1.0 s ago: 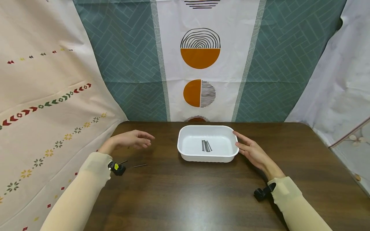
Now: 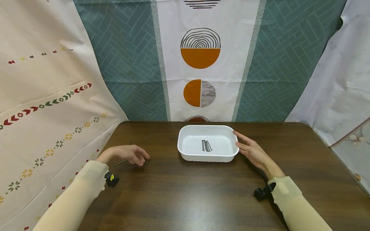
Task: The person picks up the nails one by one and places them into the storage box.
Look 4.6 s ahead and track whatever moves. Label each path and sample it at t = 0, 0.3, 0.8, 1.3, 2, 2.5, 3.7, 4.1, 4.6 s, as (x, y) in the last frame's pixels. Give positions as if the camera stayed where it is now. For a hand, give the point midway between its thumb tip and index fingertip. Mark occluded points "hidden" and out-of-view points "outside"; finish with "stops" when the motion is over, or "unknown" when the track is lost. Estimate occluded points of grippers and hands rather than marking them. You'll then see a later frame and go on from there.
thin dark metal nail: (140, 165) (140, 165) (145, 165) (145, 164) (148, 155) (151, 146) (166, 137) (172, 136) (184, 133)
left hand: (143, 162) (143, 164) (143, 166) (143, 165) (145, 155) (149, 147) (166, 137) (171, 135) (184, 133)

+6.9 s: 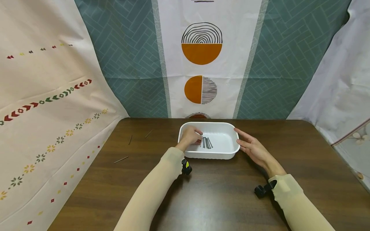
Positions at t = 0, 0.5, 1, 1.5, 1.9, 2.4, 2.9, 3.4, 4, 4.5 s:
left hand: (200, 137) (201, 135) (201, 135) (201, 132) (199, 125) (187, 121) (168, 116) (150, 120) (146, 122) (146, 125)

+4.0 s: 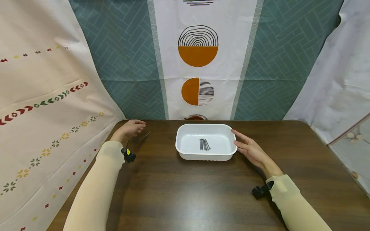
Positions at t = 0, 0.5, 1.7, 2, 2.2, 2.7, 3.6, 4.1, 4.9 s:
thin dark metal nail: (145, 137) (145, 137) (147, 135) (148, 135) (149, 134) (152, 129) (169, 124) (179, 123) (191, 128)
left hand: (143, 125) (143, 127) (147, 133) (147, 132) (147, 132) (150, 128) (167, 123) (178, 123) (190, 128)

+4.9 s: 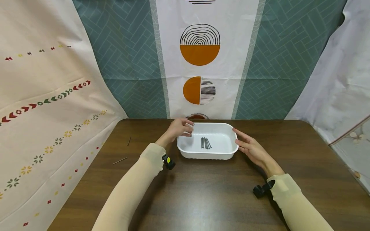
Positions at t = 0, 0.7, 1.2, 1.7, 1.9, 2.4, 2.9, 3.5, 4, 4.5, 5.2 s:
thin dark metal nail: (193, 127) (197, 134) (199, 138) (200, 141) stops
left hand: (191, 127) (197, 132) (199, 137) (199, 140) (199, 140) (200, 138) (200, 137) (192, 127) (182, 123) (162, 121) (136, 124)

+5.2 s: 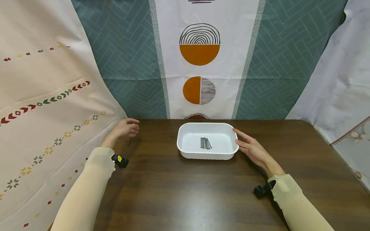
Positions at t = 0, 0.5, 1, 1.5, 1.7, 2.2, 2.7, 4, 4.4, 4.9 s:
thin dark metal nail: (129, 141) (129, 141) (129, 141) (129, 141) (129, 141) (129, 142) (133, 139) (145, 131) (153, 129) (159, 127)
left hand: (136, 124) (131, 125) (129, 127) (128, 130) (128, 134) (129, 137) (129, 138) (144, 131) (152, 129) (157, 128)

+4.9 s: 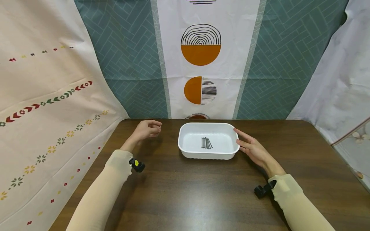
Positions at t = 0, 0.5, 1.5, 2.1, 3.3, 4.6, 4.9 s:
thin dark metal nail: (161, 126) (167, 125) (182, 123) (192, 127) (199, 139) (201, 142) (200, 142)
left hand: (158, 128) (164, 125) (180, 124) (191, 128) (198, 138) (200, 137) (201, 135)

